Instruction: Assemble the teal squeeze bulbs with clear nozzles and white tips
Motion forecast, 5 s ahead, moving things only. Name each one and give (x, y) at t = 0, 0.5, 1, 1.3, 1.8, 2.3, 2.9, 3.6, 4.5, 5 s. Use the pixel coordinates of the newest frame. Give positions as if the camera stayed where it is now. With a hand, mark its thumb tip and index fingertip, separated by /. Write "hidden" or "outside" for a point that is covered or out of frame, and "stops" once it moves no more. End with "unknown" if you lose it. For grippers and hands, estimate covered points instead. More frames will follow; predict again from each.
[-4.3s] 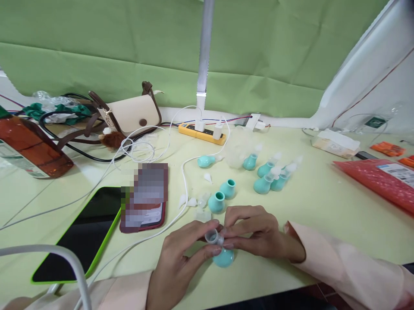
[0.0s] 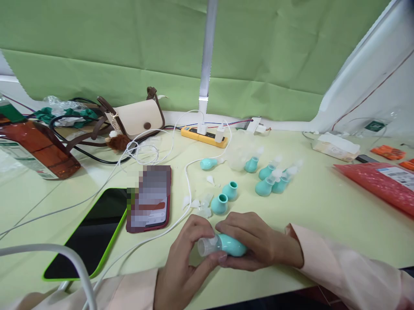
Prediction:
teal squeeze bulb: (232, 245) (245, 246) (260, 216) (236, 166) (222, 177) stops
clear plastic nozzle: (208, 246) (217, 251) (224, 264) (217, 239) (212, 221) hidden hidden hidden hidden hidden
teal squeeze bulb: (208, 164) (208, 164) (208, 164) (208, 164) (208, 164) (208, 164) (211, 147) (234, 218) (266, 214) (240, 207)
clear plastic nozzle: (220, 161) (220, 161) (220, 161) (220, 161) (220, 161) hidden hidden (209, 233) (220, 237) (219, 230)
white pointed tip: hidden hidden hidden hidden hidden hidden hidden (198, 243) (204, 238) (204, 233)
left hand: (218, 250)/(216, 240) (226, 255)/(224, 258) (225, 267)/(232, 257) (215, 245)/(226, 232) (205, 236)/(211, 233) (212, 244)/(215, 239) (217, 252)/(221, 244) (219, 240)/(217, 242) (218, 244)/(220, 232) (217, 236)/(217, 226)
right hand: (224, 265)/(219, 232) (241, 273)/(232, 253) (267, 240)/(241, 221) (232, 171)/(226, 163) (229, 172)/(222, 174) (221, 167)/(213, 150) (214, 154)/(216, 145) (237, 242)/(226, 206) (264, 231)/(251, 215) (242, 213)/(245, 210)

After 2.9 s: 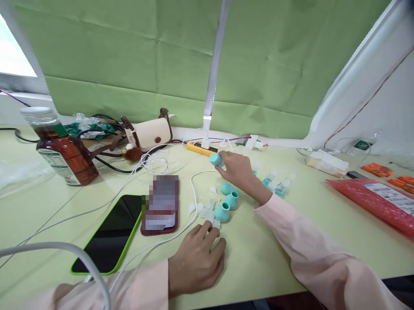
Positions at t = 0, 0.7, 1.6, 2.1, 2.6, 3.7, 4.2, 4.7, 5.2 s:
teal squeeze bulb: (216, 160) (237, 219) (264, 217) (242, 212) (245, 209) stops
clear plastic nozzle: hidden (216, 234) (224, 241) (223, 235) (224, 234) (228, 248) (227, 247) (226, 247) (214, 223)
white pointed tip: hidden (207, 241) (211, 241) (210, 237) (213, 236) (218, 234) (216, 230) (215, 232) (203, 218)
left hand: (222, 253)/(226, 247) (224, 239)/(222, 243) (223, 246)/(224, 236) (222, 240)/(221, 231) (222, 239)/(222, 233) (231, 245)/(229, 242) (229, 239)/(227, 238) (225, 239)/(226, 239) (209, 219)/(212, 216)
right hand: (218, 167)/(220, 159) (240, 239)/(230, 210) (263, 233)/(252, 220) (243, 219)/(246, 216) (233, 244)/(231, 233) (239, 248)/(232, 248) (232, 238)/(233, 245) (235, 232)/(235, 239) (232, 231)/(235, 235)

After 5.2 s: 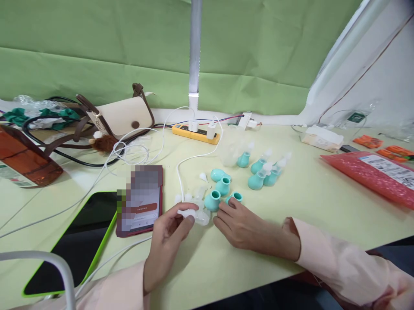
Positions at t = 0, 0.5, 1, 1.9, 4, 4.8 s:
clear plastic nozzle: (201, 217) (224, 241) (242, 237) hidden hidden hidden
white pointed tip: (188, 214) (208, 241) (209, 231) (198, 207) hidden hidden
teal squeeze bulb: (243, 160) (243, 160) (243, 160) (243, 160) (201, 276) (198, 250)
clear plastic nozzle: (248, 150) (248, 150) (248, 150) hidden (224, 266) (215, 228)
left hand: (194, 215)/(198, 209) (210, 245)/(222, 231) (207, 226)/(217, 229) (193, 226)/(206, 216) (220, 283)/(222, 269) (215, 242)/(207, 228)
right hand: (223, 221)/(226, 225) (217, 250)/(217, 227) (242, 243)/(231, 229) (261, 143)/(261, 136) unknown

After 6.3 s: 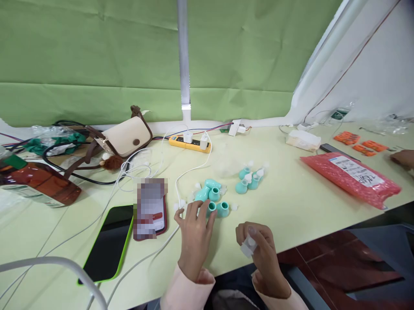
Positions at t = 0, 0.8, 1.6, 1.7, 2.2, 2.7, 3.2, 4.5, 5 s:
clear plastic nozzle: (249, 246) (221, 232) (219, 238) (218, 238) (220, 243) (222, 248) (218, 245) (242, 223) hidden
left hand: (211, 211)/(212, 203) (218, 232)/(218, 222) (212, 244)/(220, 238) (211, 244)/(221, 241) (213, 242)/(218, 246) (213, 247)/(221, 253) (210, 248)/(213, 238) (197, 233)/(201, 234) (191, 226)/(200, 225)
right hand: (247, 226)/(250, 250) (220, 215)/(225, 235) (211, 219)/(225, 236) (212, 220)/(226, 236) (212, 227)/(229, 239) (212, 229)/(230, 242) (211, 225)/(226, 240) (248, 208)/(241, 227) (229, 196)/(237, 205)

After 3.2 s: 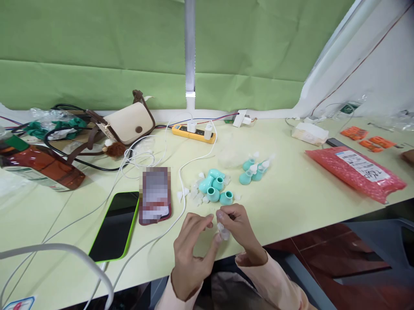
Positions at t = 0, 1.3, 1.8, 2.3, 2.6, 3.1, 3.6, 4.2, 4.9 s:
clear plastic nozzle: (223, 231) (246, 212) hidden hidden hidden hidden hidden hidden hidden
teal squeeze bulb: (245, 178) (245, 178) (245, 178) (245, 178) (246, 175) (239, 253) (235, 231) (225, 223) (228, 227)
clear plastic nozzle: (250, 172) (250, 172) (250, 172) (250, 172) (252, 170) (224, 253) (225, 222) (210, 215) (212, 217)
white pointed tip: (254, 168) (254, 168) (254, 168) (254, 168) (256, 168) (210, 256) (195, 213) hidden hidden
left hand: (215, 233)/(219, 224) (202, 219)/(206, 220) (195, 213)/(203, 213) (202, 212)/(204, 205) (202, 215)/(205, 209) (217, 248)/(213, 265) (195, 214)/(194, 211) (211, 224)/(206, 214) (206, 226)/(210, 222)
right hand: (216, 212)/(231, 227) (254, 197)/(245, 215) (233, 186)/(240, 195) (253, 173)/(258, 168) (251, 173)/(255, 178) (223, 265)/(216, 255) (222, 228)/(214, 219) (216, 220)/(209, 206) (217, 227)/(212, 210)

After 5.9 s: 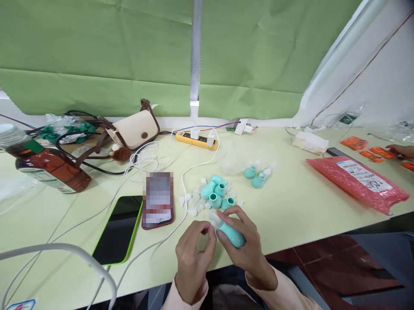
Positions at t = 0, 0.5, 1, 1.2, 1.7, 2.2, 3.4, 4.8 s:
teal squeeze bulb: (232, 234) (247, 221) (234, 229) (225, 240) (229, 237) (268, 203) (245, 192) (245, 192)
clear plastic nozzle: (215, 220) (234, 203) (216, 222) (203, 232) (213, 238) (202, 224) (198, 213) hidden
teal squeeze bulb with nozzle and tip: (259, 181) (259, 181) (259, 181) (259, 181) (259, 181) (259, 181) (259, 179) (228, 236)
left hand: (210, 229)/(213, 230) (195, 223)/(196, 224) (190, 224)/(192, 220) (209, 228)/(205, 245) (210, 221)/(212, 246) (200, 226)/(203, 219) (201, 221)/(207, 212) (214, 237)/(222, 228)
right hand: (222, 232)/(217, 213) (236, 216)/(237, 200) (223, 230)/(222, 219) (213, 244)/(212, 230) (225, 235)/(218, 228) (265, 187)/(261, 183) (261, 172)/(267, 174) (214, 211)/(222, 218)

